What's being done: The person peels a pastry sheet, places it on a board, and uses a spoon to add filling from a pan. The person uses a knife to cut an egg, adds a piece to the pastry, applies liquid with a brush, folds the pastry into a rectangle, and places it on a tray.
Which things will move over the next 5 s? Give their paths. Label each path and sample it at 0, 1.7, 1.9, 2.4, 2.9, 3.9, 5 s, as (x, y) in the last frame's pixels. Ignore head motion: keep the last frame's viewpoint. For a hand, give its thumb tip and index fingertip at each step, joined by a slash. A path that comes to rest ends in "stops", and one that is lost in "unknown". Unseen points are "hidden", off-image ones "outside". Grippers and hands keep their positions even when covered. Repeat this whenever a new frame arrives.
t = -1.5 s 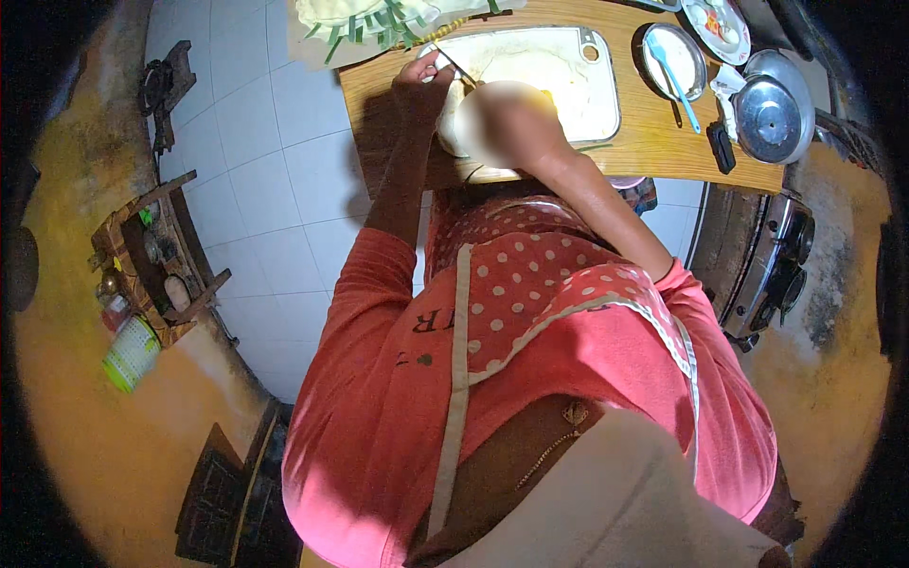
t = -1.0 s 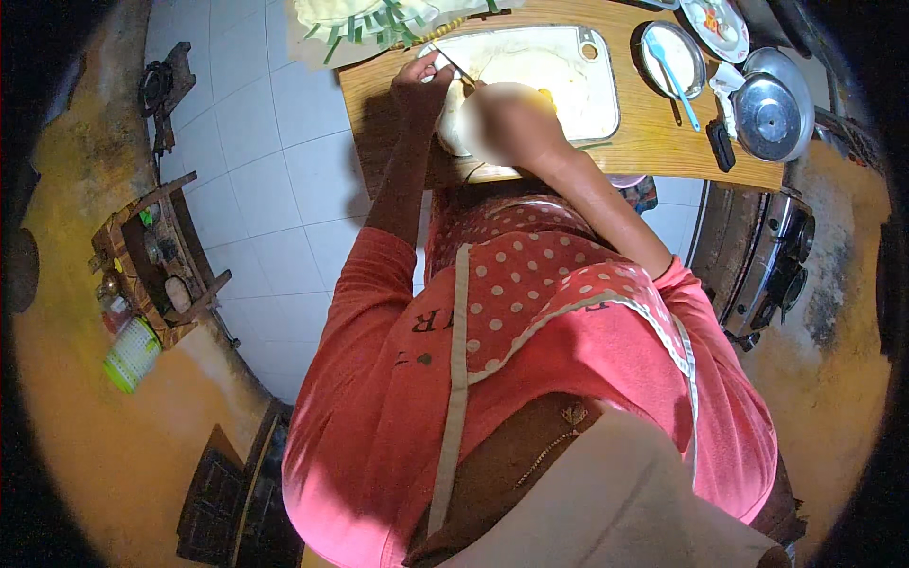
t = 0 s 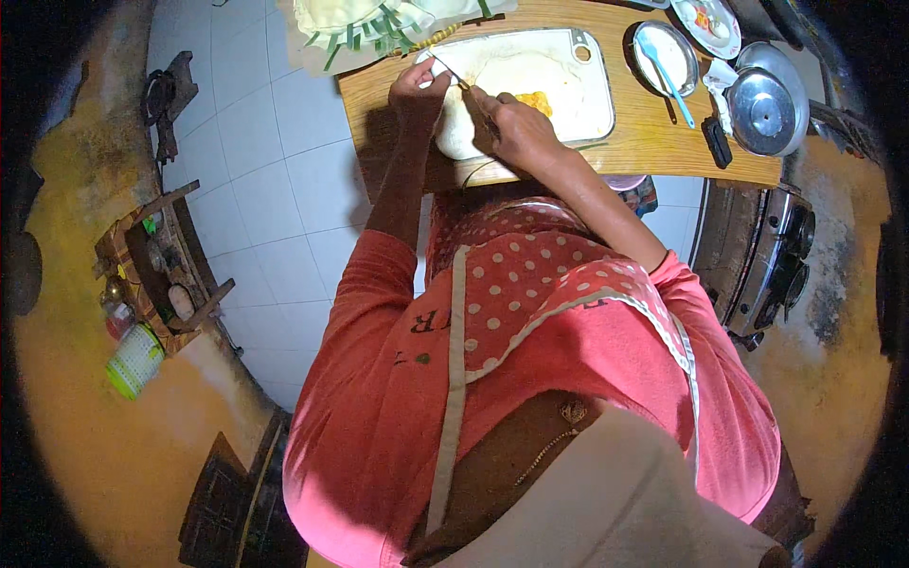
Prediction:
wooden-handled knife: (462, 82) (456, 95) (457, 95) (466, 90) (460, 101) (462, 102) (453, 100)
boiled egg wedge: (435, 71) (426, 78) (427, 78) (431, 85) (426, 86) stops
left hand: (447, 74)/(432, 64) (429, 82)/(418, 71) (430, 81)/(419, 69) (434, 89)/(424, 75) (433, 90)/(421, 79) (430, 94)/(417, 85) (431, 94)/(417, 88)
right hand: (490, 126)/(477, 91) (478, 151)/(468, 101) (475, 144)/(466, 98) (494, 136)/(482, 99) (496, 151)/(473, 110) (489, 142)/(476, 108) (477, 146)/(463, 102)

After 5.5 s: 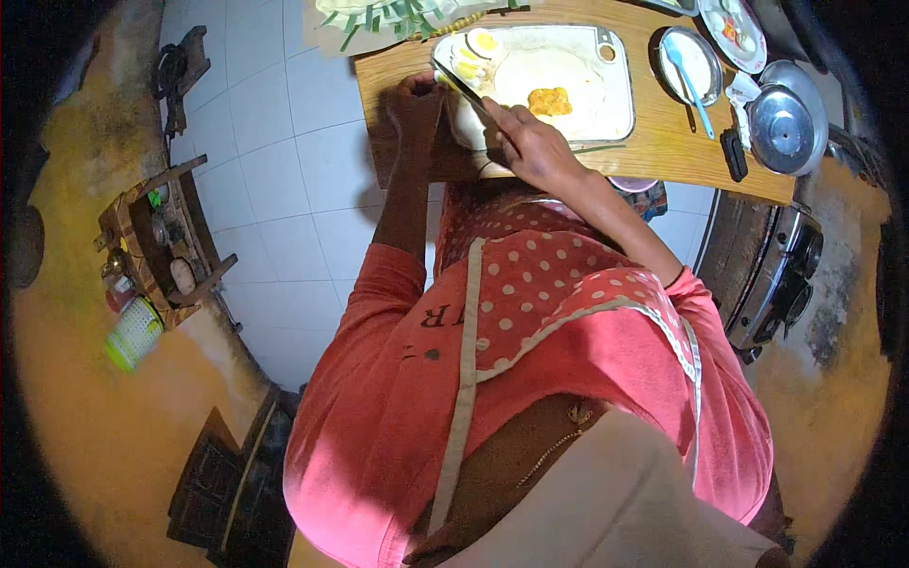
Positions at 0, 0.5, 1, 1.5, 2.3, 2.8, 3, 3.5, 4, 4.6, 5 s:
wooden-handled knife: (473, 98) (469, 100) (474, 108) (612, 98) (677, 102) (678, 118) stops
boiled egg wedge: (440, 82) (442, 84) (445, 81) (446, 84) (443, 89) (541, 97) (557, 104) stops
left hand: (446, 86)/(433, 79) (442, 84)/(434, 76) (442, 86)/(434, 76) (451, 91)/(438, 78) (450, 88)/(430, 82) (537, 100)/(531, 80) (546, 107)/(549, 87) (520, 111)/(535, 80) (522, 111)/(531, 83) (522, 140)/(518, 97) (522, 135)/(519, 92)
right hand: (502, 138)/(488, 100) (500, 146)/(482, 105) (499, 147)/(490, 109) (613, 136)/(612, 100) (669, 134)/(675, 109) (617, 113)/(616, 93) (573, 108)/(568, 91) (552, 111)/(545, 79) (553, 116)/(554, 81) (534, 126)/(533, 92) (546, 123)/(548, 89)

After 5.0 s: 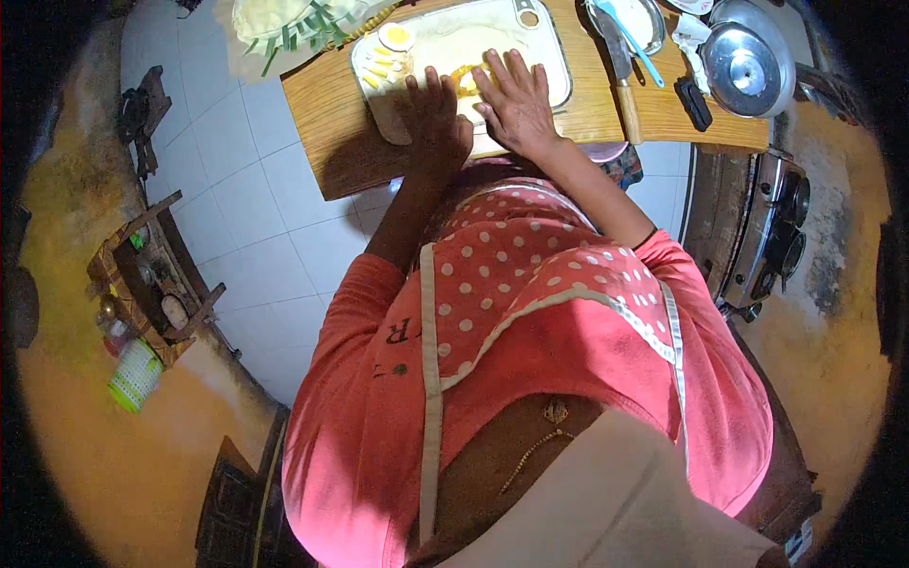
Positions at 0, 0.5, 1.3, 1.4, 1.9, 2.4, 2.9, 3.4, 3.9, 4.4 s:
thin pastry sheet: (469, 70) (472, 74) (472, 70) (471, 69) (469, 61) (464, 55) (458, 54) (464, 60) (488, 63) (464, 60)
left hand: (460, 122)/(448, 79) (462, 133)/(460, 115) (473, 122)/(466, 117) (473, 116)/(466, 110) (447, 73)/(446, 72) (446, 72)/(444, 69) (376, 75)/(375, 70) (450, 103)/(458, 78) (483, 120)/(479, 82) (471, 118)/(469, 87)
right hand: (479, 105)/(475, 70) (513, 115)/(507, 100) (504, 102)/(503, 99) (500, 96)/(501, 92) (492, 61)/(491, 60) (473, 101)/(459, 72) (432, 99)/(438, 95) (485, 78)/(494, 78) (532, 70)/(542, 70) (493, 68)/(496, 72)

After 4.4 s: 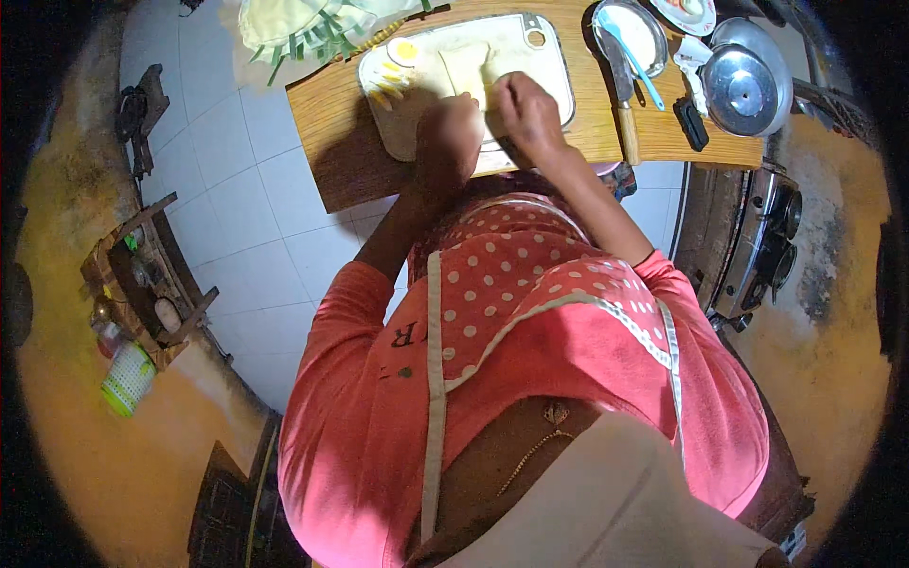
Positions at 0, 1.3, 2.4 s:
left hand: (476, 135)/(474, 104) (481, 87)/(471, 57) (467, 114)/(470, 94)
right hand: (501, 87)/(503, 90) (480, 50)/(463, 29) (504, 101)/(486, 89)

